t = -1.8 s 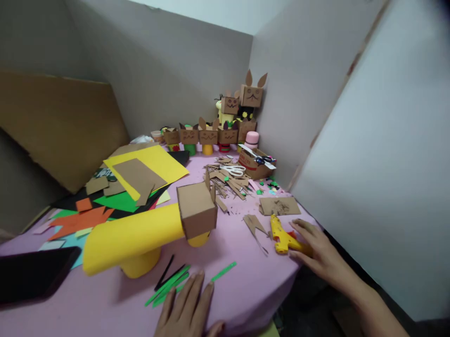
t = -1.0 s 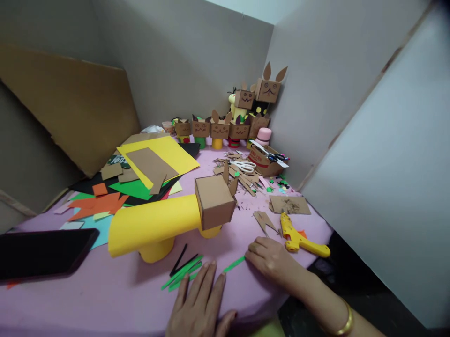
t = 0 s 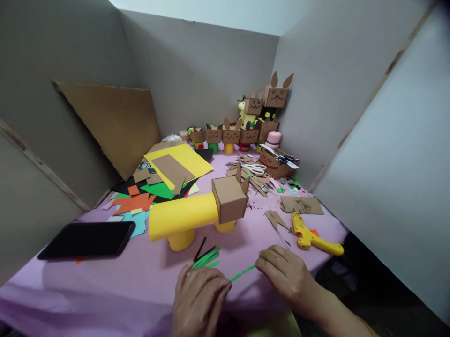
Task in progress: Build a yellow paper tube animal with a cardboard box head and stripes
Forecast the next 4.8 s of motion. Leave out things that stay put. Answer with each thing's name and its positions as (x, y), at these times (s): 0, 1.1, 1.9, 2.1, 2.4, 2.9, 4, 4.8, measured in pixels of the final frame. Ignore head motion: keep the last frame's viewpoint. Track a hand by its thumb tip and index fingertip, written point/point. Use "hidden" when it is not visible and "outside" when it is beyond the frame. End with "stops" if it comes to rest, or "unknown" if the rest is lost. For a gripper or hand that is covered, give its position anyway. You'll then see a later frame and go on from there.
green paper strip: (243, 273) (202, 208) (198, 203) (198, 202) (201, 201) (201, 202) (203, 204) (203, 205)
left hand: (218, 286)/(228, 287) (201, 189)/(196, 196) (201, 187)/(198, 192) (201, 188)/(198, 193) (203, 188)/(200, 192) stops
right hand: (265, 268)/(253, 268) (204, 215)/(205, 227) (200, 204)/(201, 224) (199, 203)/(200, 223) (201, 199)/(204, 222) (200, 200)/(204, 221) (208, 206)/(208, 229) (202, 207)/(201, 231)

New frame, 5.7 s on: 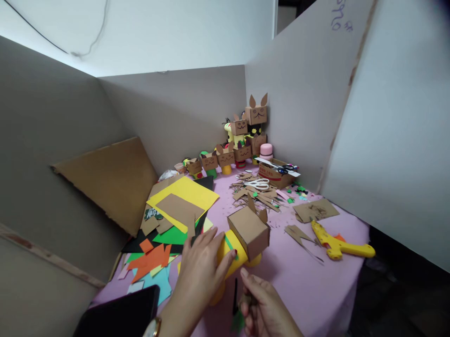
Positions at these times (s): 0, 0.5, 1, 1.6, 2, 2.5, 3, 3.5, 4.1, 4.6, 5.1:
black paper strip: hidden hidden (238, 296) (238, 296) (241, 295) (240, 296) (286, 319) (298, 289) (300, 287) (301, 280) (296, 283)
left hand: (229, 251)/(225, 236) (234, 257)/(223, 236) (230, 264)/(221, 241) (231, 311)/(234, 316) (237, 312)/(238, 315) (230, 306)/(234, 312) (271, 323)/outside (284, 290)/(289, 290) (318, 326)/(310, 299) (312, 321)/(306, 299) (299, 321)/(294, 300)
right hand: (240, 264)/(243, 290) (250, 267)/(252, 293) (275, 277)/(277, 299) (300, 307)/(307, 331) (298, 312)/outside (301, 319)/outside (297, 318)/(290, 305) (307, 282)/(309, 292) (307, 282)/(309, 289) (314, 298)/(298, 287) (308, 295)/(295, 284)

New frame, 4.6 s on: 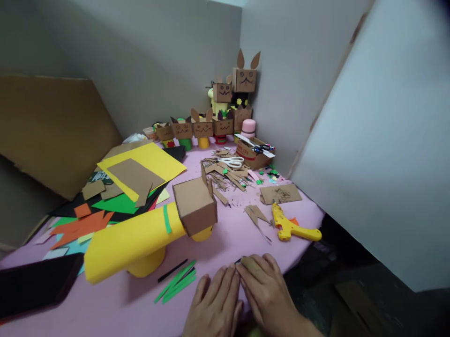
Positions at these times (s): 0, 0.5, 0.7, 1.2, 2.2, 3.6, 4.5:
black paper strip: (238, 261) (233, 264) (231, 268) (235, 264) (236, 261) (232, 264) (232, 266)
left hand: (237, 300)/(240, 279) (227, 299)/(229, 278) (228, 302)/(230, 279) (242, 305)/(237, 275) (243, 304)/(240, 276) (230, 314)/(231, 286) (232, 311)/(225, 281)
right hand: (247, 278)/(234, 267) (243, 275)/(233, 264) (247, 278)/(233, 268) (248, 280)/(232, 271) (250, 274)/(236, 266) (253, 265)/(239, 254) (250, 269)/(236, 255)

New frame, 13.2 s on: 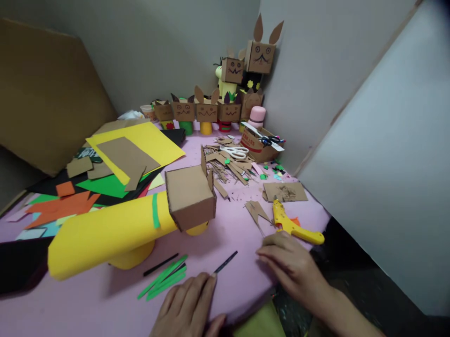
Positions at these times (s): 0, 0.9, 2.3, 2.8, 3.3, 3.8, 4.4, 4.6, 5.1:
black paper strip: (226, 262) (224, 263) hidden outside outside (79, 270) (106, 227) (109, 225) (116, 220)
right hand: (268, 253)/(258, 253) (241, 250)/(241, 260) outside outside outside (91, 296)/(113, 305) (104, 243)/(120, 263) (106, 241)/(121, 262) (121, 232)/(123, 253)

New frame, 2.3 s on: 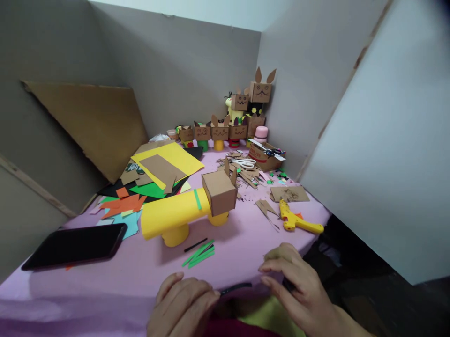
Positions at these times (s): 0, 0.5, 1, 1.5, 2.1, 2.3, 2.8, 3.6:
black paper strip: hidden (240, 291) (229, 285) (177, 215) (179, 202) stops
right hand: (266, 275)/(260, 273) (264, 287)/(259, 293) (247, 292)/(248, 299) (181, 229)/(187, 240) (179, 208)/(184, 224) (180, 206)/(185, 222) (182, 206)/(185, 218) (186, 209)/(187, 217)

